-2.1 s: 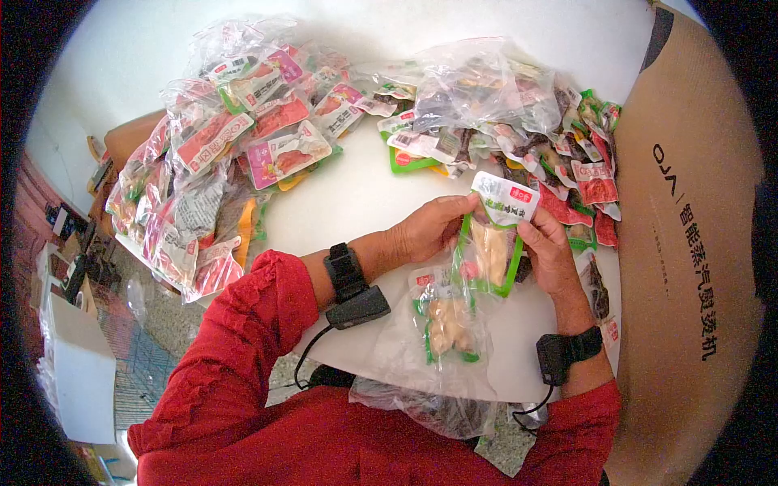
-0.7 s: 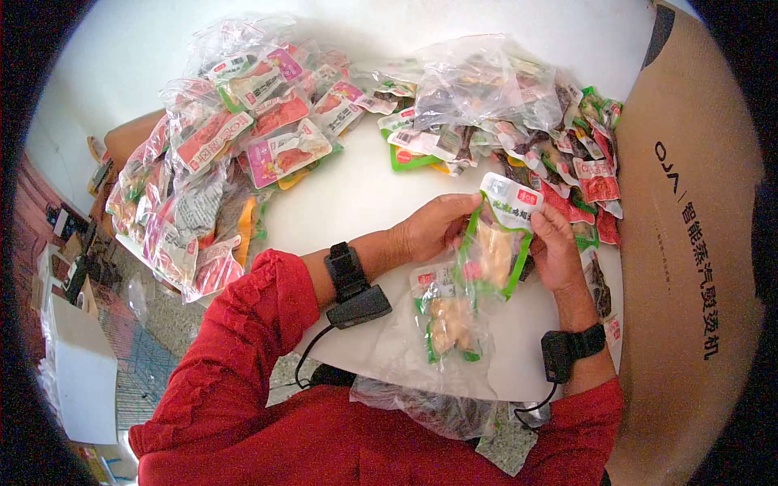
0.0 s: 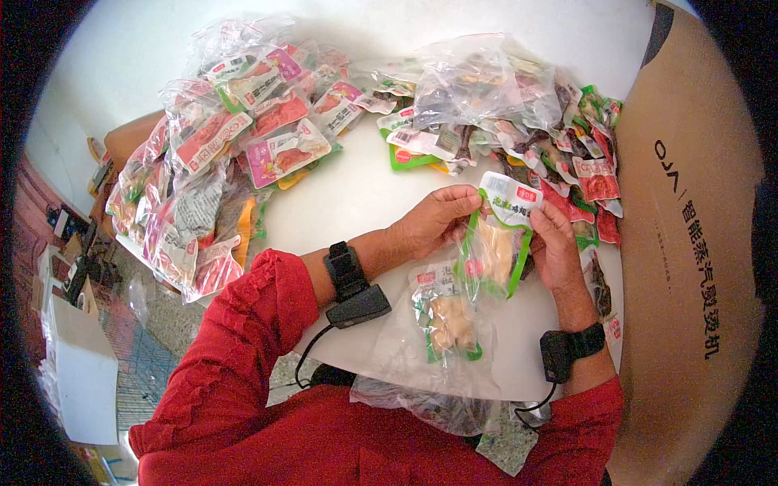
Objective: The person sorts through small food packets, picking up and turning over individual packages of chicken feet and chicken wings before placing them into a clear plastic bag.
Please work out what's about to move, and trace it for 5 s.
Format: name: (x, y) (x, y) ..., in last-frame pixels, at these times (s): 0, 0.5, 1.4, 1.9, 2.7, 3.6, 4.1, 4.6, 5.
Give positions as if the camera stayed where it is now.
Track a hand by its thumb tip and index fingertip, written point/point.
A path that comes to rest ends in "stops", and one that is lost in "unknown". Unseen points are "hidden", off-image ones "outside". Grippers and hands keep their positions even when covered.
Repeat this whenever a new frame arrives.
green-edged chicken wing packet: (498, 237) (500, 237) (482, 215) (528, 204) (500, 242) (504, 240) (508, 248) (508, 259) (507, 259)
left hand: (474, 198)/(482, 204) (477, 200)/(486, 210) (466, 187)/(478, 197) (483, 208)/(495, 205) (487, 214)/(497, 212) (478, 189)/(498, 212) (478, 193)/(501, 216) (485, 213)/(498, 224) (481, 220)/(495, 223)
right hand: (537, 211)/(524, 201) (537, 211)/(525, 202) (508, 230)/(511, 203) (526, 218)/(520, 208) (519, 226)/(514, 220) (531, 217)/(523, 223) (532, 221)/(525, 222) (530, 219)/(520, 217) (528, 219)/(520, 215)

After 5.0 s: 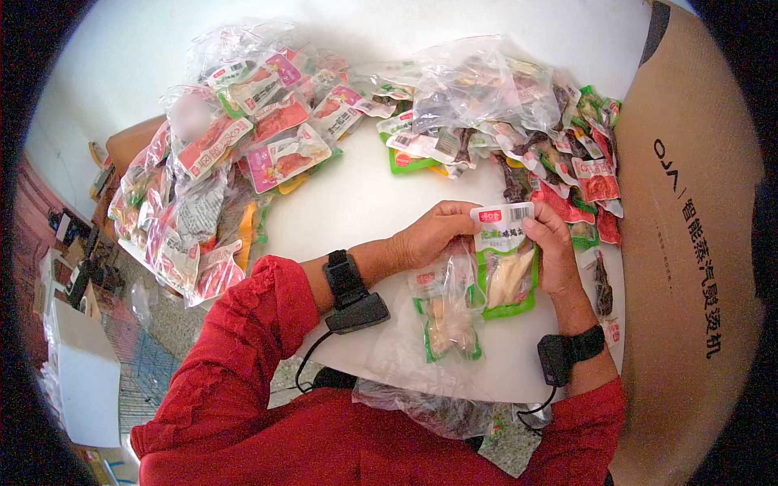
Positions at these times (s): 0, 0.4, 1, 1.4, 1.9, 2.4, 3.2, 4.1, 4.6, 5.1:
green-edged chicken wing packet: (507, 261) (507, 261) (520, 239) (523, 217) (472, 232) (402, 303) (407, 304) stops
clear plastic bag with a small green packet: (438, 318) (438, 317) (442, 314) (447, 308) (452, 291) (424, 297) (425, 293) (426, 298) (429, 299) (438, 298)
left hand: (480, 223)/(494, 225) (482, 215)/(491, 221) (487, 205)/(488, 202) (472, 247)/(470, 241) (483, 204)/(479, 197) (484, 205)/(480, 201) (477, 207)/(477, 214) (476, 228)/(476, 235) stops
right hand: (527, 221)/(519, 217) (528, 220)/(520, 218) (546, 210)/(540, 200) (559, 203)/(555, 185) (518, 227)/(514, 200) (479, 258)/(461, 249) (487, 263)/(477, 252) (509, 239)/(505, 231) (508, 240)/(502, 229) (548, 194)/(540, 174)

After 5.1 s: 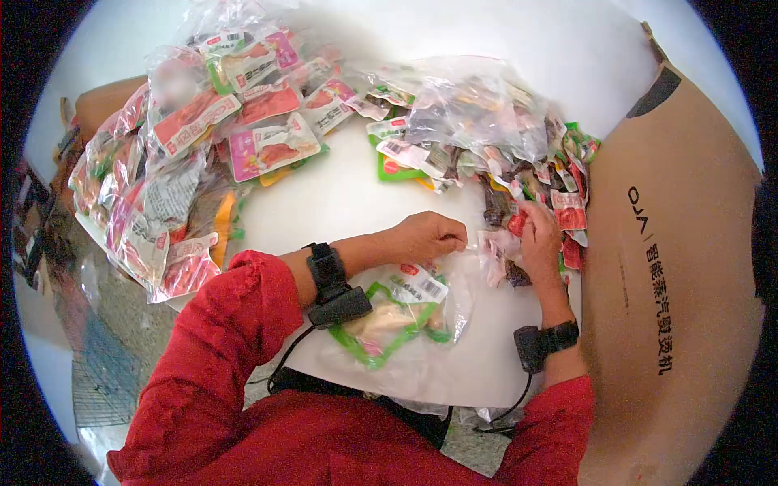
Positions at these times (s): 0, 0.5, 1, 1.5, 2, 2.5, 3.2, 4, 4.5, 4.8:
yellow-edged chicken wing packet: hidden hidden hidden hidden hidden hidden hidden (476, 89) (475, 125) (475, 172)
crumpled clear plastic bags: (480, 107) (480, 107) (480, 107) (473, 95) (469, 83) (464, 84) (415, 88) (399, 125) stops
right hand: (529, 221)/(524, 202) (538, 211)/(543, 185) (524, 198)/(521, 176) (461, 137)/(444, 119) (495, 109)/(503, 93) (472, 113)/(466, 94) (411, 139)/(409, 128) (498, 96)/(500, 93) (502, 139)/(506, 123) (508, 145)/(496, 148)

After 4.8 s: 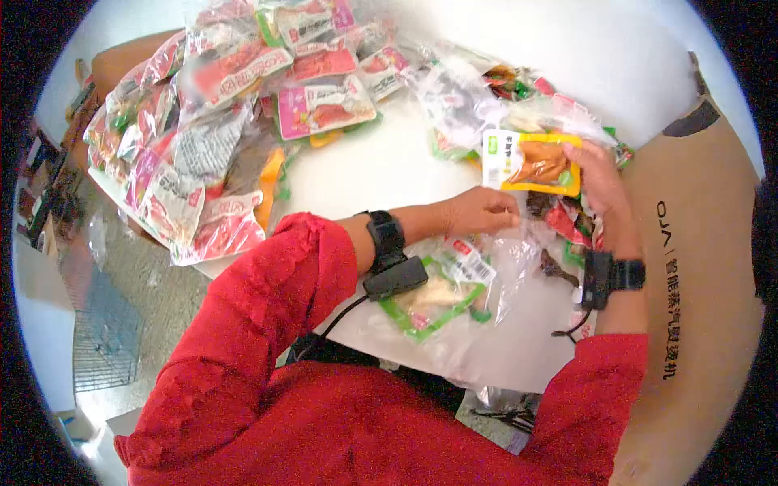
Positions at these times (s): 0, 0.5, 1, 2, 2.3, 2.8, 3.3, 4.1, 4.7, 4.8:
clear plastic bag with a small green packet: (462, 287) (454, 298) (464, 305) stops
yellow-edged chicken wing packet: (532, 163) (522, 223) (519, 241) (531, 256) (526, 260) (521, 259) (517, 258) (519, 251) stops
left hand: (517, 223)/(508, 226) (534, 223)/(533, 231) (526, 221)/(533, 218) (536, 244)/(532, 245) (538, 230)/(529, 246) (530, 225)/(527, 231) (521, 230)/(520, 235) (519, 211)/(524, 215) (516, 196)/(522, 208) (515, 195)/(522, 209)
right hand: (568, 144)/(554, 144) (548, 230)/(532, 231) (545, 228)/(537, 216) (557, 224)/(544, 218) (551, 226)/(538, 219) (539, 228)/(531, 218) (533, 227)/(527, 218) (539, 226)/(532, 216) (548, 224)/(539, 226) (547, 224)/(539, 226)

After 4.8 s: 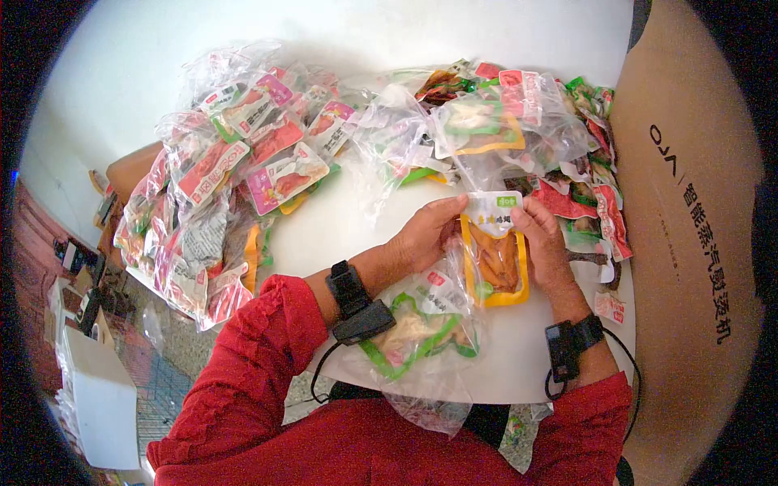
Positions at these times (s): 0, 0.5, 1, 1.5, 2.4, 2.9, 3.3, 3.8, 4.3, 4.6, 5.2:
left hand: (463, 195)/(485, 205) (470, 202)/(491, 209) (466, 200)/(485, 210) (476, 210)/(492, 219) (482, 221)/(494, 225) (482, 229)/(492, 224) (480, 229)/(491, 227) (473, 205)/(493, 227) (470, 199)/(490, 227) (468, 200)/(487, 227) (479, 213)/(492, 222)

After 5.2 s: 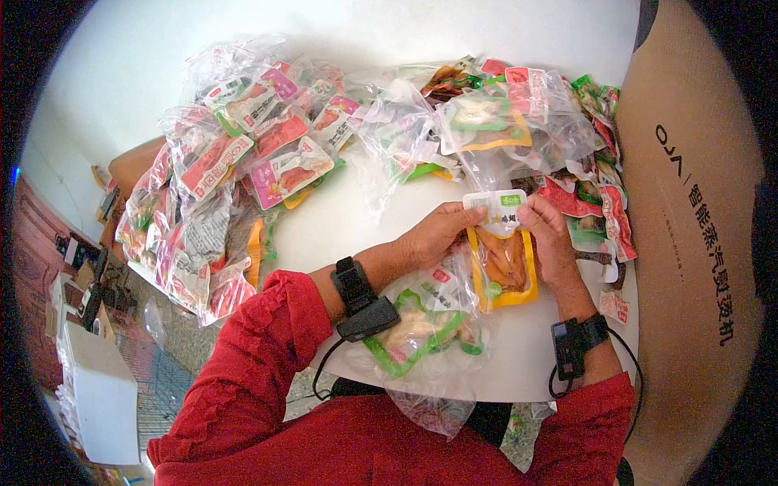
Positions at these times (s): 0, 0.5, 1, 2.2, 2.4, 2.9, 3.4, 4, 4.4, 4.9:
yellow-edged chicken wing packet: (501, 249) (501, 249) (501, 249) (503, 212) (504, 212) (512, 199) stops
left hand: (486, 210)/(499, 219) (483, 204)/(499, 220) (483, 203)/(497, 221) (497, 240)/(510, 208) (492, 240)/(507, 208) (487, 211)/(496, 204) (490, 224)/(494, 225) (493, 230)/(495, 229) (494, 236)/(497, 234) (495, 240)/(498, 235)
right hand: (522, 210)/(516, 209) (522, 209)/(514, 209) (523, 209)/(515, 206) (527, 204)/(513, 196) (528, 202)/(520, 192) (532, 207)/(521, 182) (537, 200)/(525, 184) (534, 201)/(523, 184) stops

